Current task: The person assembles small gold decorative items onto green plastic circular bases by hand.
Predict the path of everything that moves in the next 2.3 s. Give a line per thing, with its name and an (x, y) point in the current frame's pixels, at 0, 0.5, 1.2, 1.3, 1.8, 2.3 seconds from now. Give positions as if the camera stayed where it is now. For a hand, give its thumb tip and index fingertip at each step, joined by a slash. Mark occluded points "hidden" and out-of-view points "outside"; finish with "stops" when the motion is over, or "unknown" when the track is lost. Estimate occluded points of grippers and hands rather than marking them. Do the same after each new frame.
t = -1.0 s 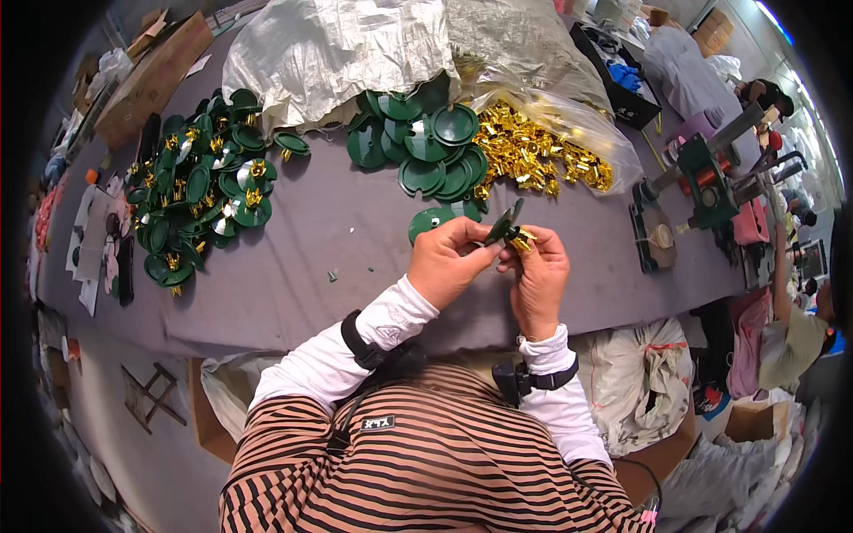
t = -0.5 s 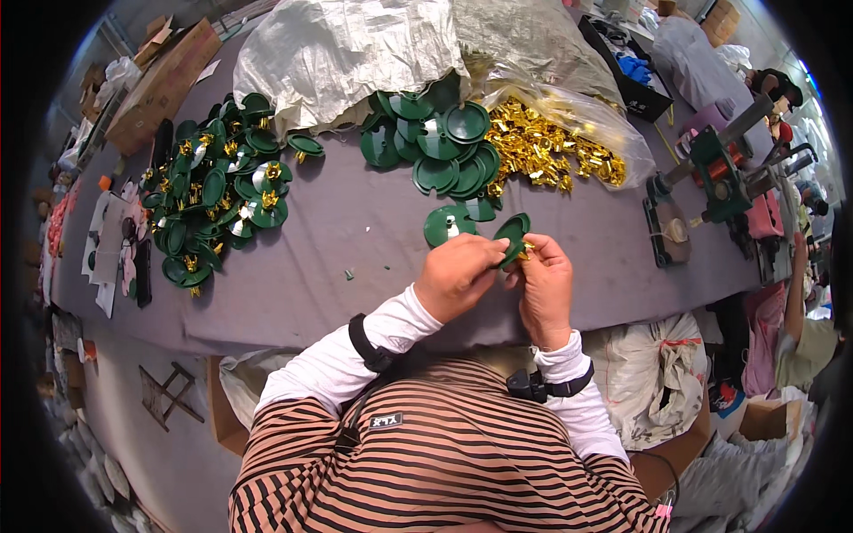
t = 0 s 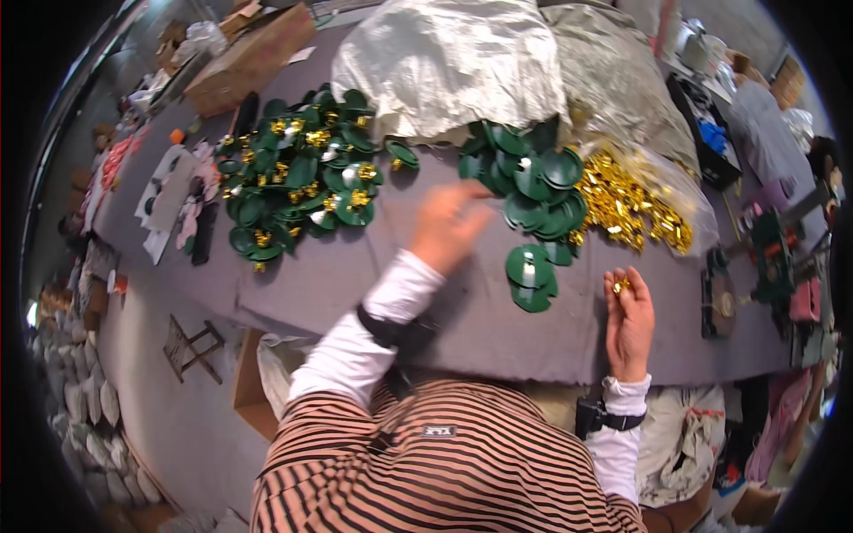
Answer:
green plastic disc: (528, 264) (531, 255) (580, 279) (582, 280) (573, 291) hidden
small gold ornament: (620, 285) (606, 295) (588, 299) (591, 301) hidden hidden
left hand: (485, 214)/(481, 193) (534, 275)/(532, 252) (571, 304)/(574, 286) (568, 299)/(571, 284) (561, 312)/(572, 292) (392, 161)/(400, 140)
right hand: (626, 289)/(627, 269) (596, 297)/(605, 280) (579, 302)/(591, 284) (581, 303)/(591, 290) (584, 298)/(586, 291) (601, 285)/(598, 280)

